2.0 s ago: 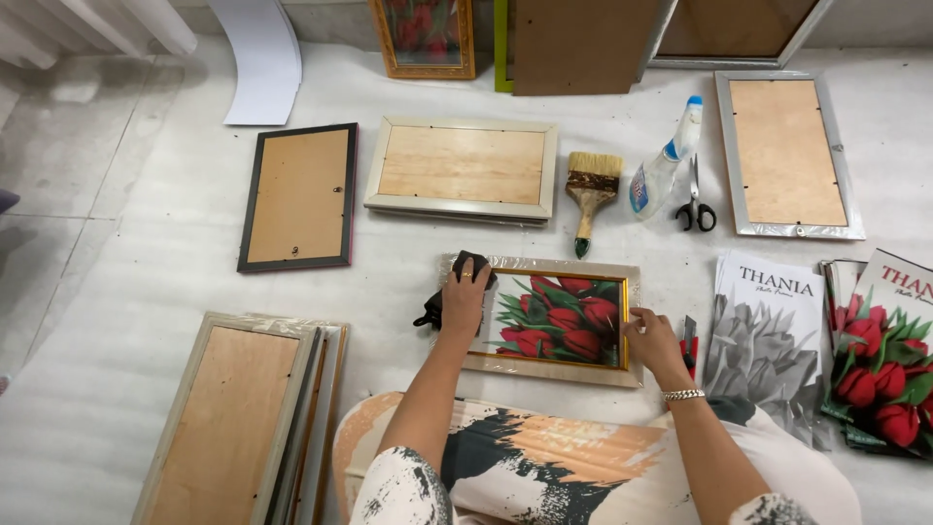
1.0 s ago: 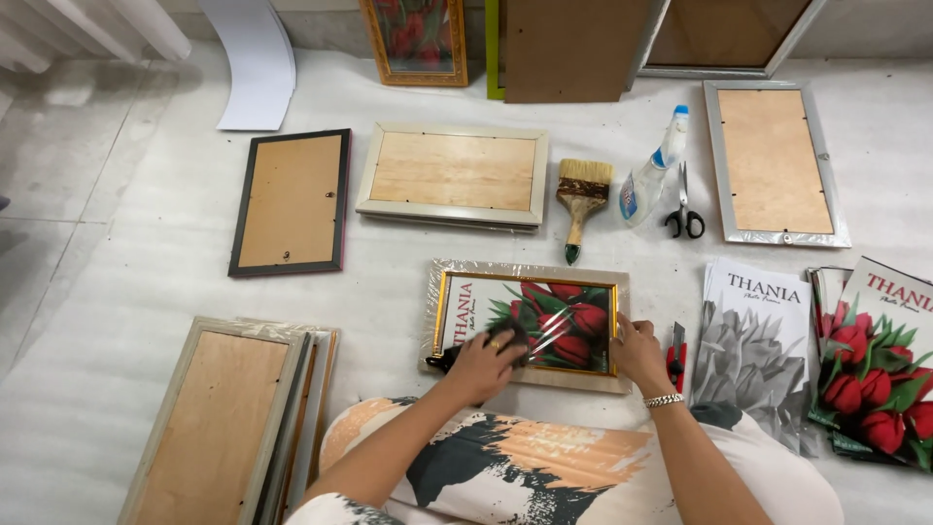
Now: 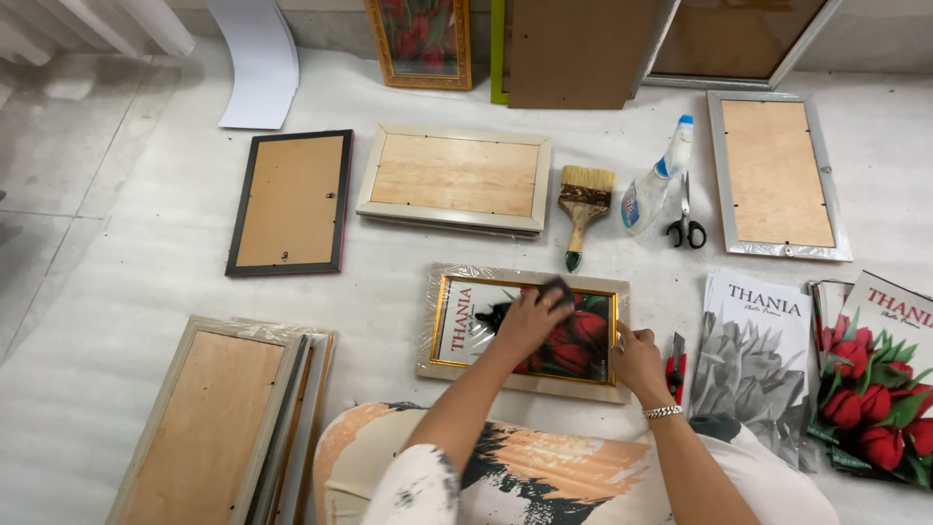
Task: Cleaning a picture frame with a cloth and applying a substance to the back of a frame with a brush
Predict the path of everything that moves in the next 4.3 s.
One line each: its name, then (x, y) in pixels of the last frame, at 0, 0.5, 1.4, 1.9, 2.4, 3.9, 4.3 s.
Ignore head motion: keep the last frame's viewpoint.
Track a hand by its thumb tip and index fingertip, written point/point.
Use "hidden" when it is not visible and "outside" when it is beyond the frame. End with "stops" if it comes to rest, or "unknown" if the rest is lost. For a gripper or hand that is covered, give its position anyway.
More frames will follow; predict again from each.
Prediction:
dark cleaning cloth: (536, 300) (561, 367) (583, 306) (584, 338) (569, 370) (505, 339) (505, 324)
left hand: (552, 317)/(571, 307) (567, 371)/(587, 359) (594, 320)/(613, 298) (596, 336)/(616, 324) (583, 380)/(602, 368) (512, 350)/(536, 328) (516, 338)/(533, 310)
right hand: (615, 350)/(620, 325) (625, 343)/(616, 325) (622, 355)/(637, 318) (622, 353)/(639, 316) (624, 357)/(636, 322) (628, 357)/(634, 319) (628, 355)/(628, 332)

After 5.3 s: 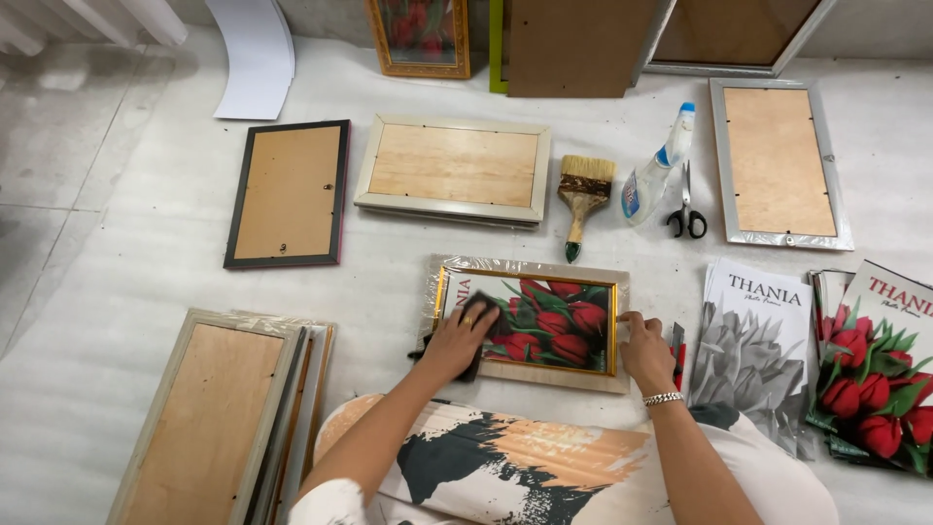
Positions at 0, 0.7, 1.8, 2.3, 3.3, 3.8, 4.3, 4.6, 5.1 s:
dark cleaning cloth: (466, 327) (451, 332) (456, 295) (467, 290) (527, 337) (540, 291) (571, 304) (584, 341) (591, 298)
left hand: (480, 335)/(498, 309) (461, 341)/(470, 307) (466, 303)/(470, 269) (480, 294)/(485, 262) (543, 355)/(560, 325) (557, 299)/(570, 273) (582, 311)/(599, 295) (594, 342)/(611, 329) (603, 304)/(619, 284)

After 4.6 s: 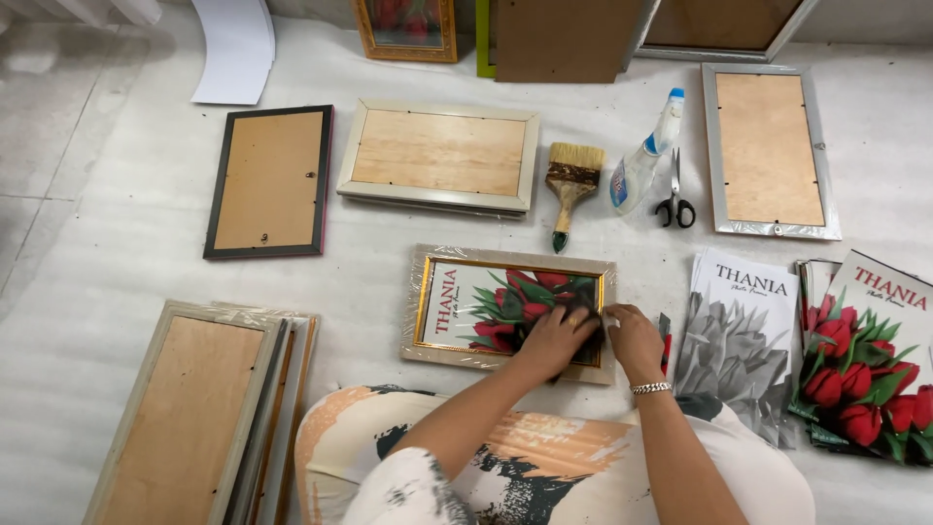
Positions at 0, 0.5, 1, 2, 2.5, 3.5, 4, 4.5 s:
dark cleaning cloth: (569, 332) (576, 288) (571, 319) (516, 335) (492, 288) (426, 319) (581, 304) (439, 297)
left hand: (579, 333)/(596, 320) (588, 294)/(604, 275) (580, 316)/(598, 301) (539, 356)/(552, 331) (514, 305)/(526, 277) (438, 323)/(449, 291) (593, 307)/(600, 279) (455, 291)/(449, 263)
right hand: (615, 330)/(607, 314) (619, 326)/(616, 295) (615, 321)/(618, 297) (613, 320)/(617, 301) (616, 321)/(618, 304) (615, 322)/(615, 305) (627, 312)/(626, 298) (621, 313)/(627, 298)

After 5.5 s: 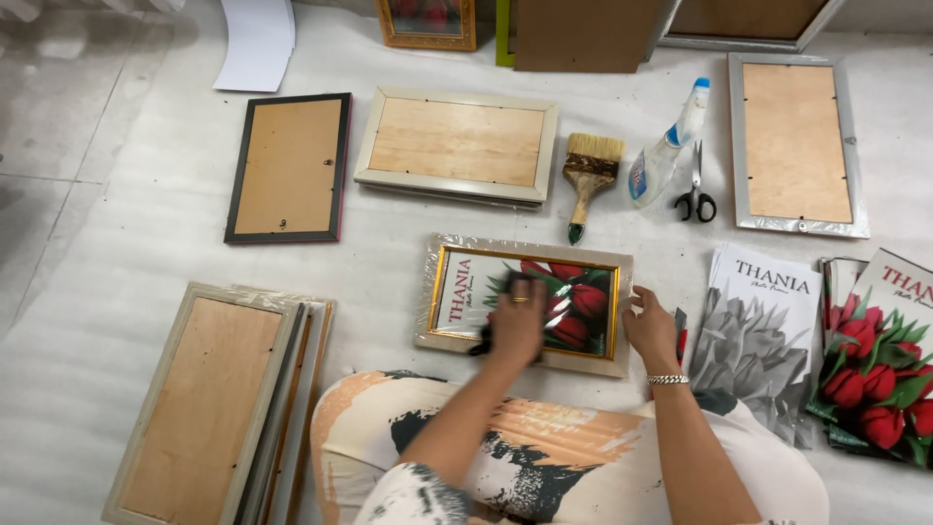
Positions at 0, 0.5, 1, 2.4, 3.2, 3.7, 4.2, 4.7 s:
dark cleaning cloth: (513, 314) (455, 313) (580, 343) (501, 341) (542, 317) (449, 292) (544, 303) (539, 279)
left hand: (533, 310)/(540, 280) (471, 323)/(482, 290) (606, 357)/(621, 329) (527, 344)/(540, 318) (564, 321)/(579, 297) (464, 295)/(463, 264) (565, 307)/(582, 282) (554, 288)/(557, 264)

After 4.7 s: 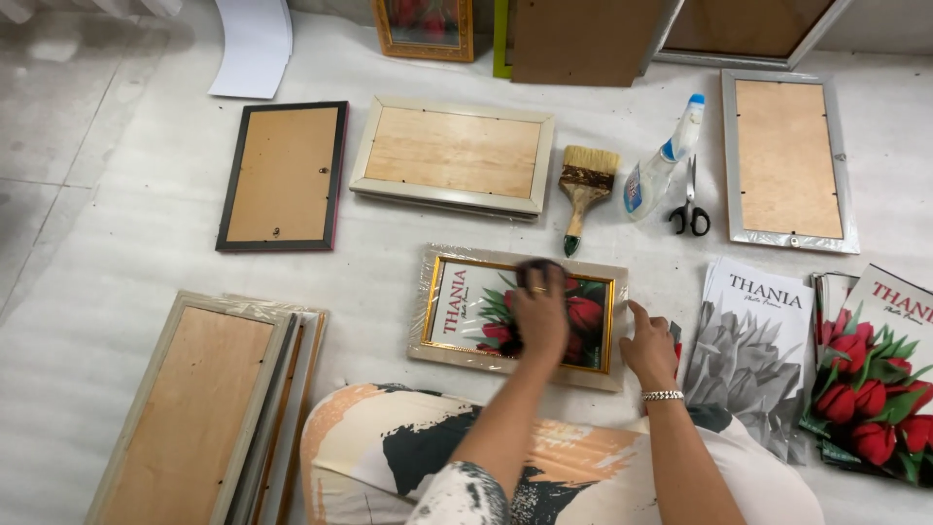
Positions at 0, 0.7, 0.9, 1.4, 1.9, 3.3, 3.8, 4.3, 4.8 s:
dark cleaning cloth: (536, 292) (503, 296) (585, 306) (468, 313) (453, 319) (487, 347) (554, 368) (477, 345) (489, 357)
left hand: (552, 300)/(555, 277) (517, 297)/(512, 276) (603, 317)/(619, 294) (479, 310)/(477, 285) (461, 327)/(471, 292) (505, 350)/(519, 320) (571, 368)/(595, 346) (481, 351)/(485, 331) (512, 344)/(521, 337)

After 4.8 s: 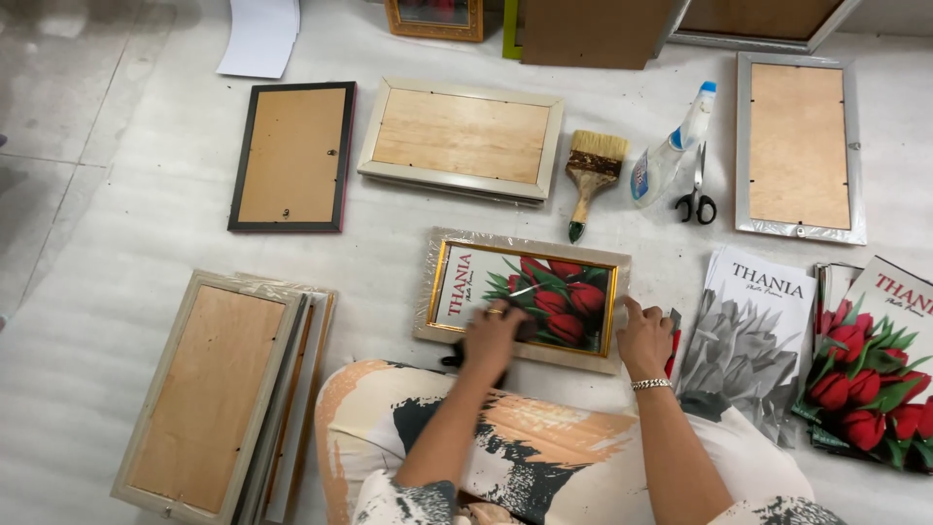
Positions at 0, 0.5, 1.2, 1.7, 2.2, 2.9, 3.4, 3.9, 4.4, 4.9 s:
dark cleaning cloth: (490, 338) (539, 348) (471, 330) (493, 337) (571, 339) (549, 305) (450, 277) (597, 280) (502, 294) (574, 338)
left hand: (513, 326)/(523, 319) (569, 354)/(579, 333) (490, 325)/(494, 311) (517, 330)/(529, 320) (592, 343)/(610, 325) (570, 303)/(583, 280) (461, 262)/(453, 237) (606, 289)/(625, 271) (521, 288)/(509, 261) (450, 305)/(420, 283)
right hand: (621, 332)/(628, 302) (621, 332)/(628, 301) (623, 332)/(630, 302) (623, 333)/(631, 303) (625, 333)/(630, 300) (626, 331)/(634, 300) (627, 333)/(635, 299) (625, 330)/(636, 298) (621, 325)/(630, 296) (551, 352)/(550, 318)

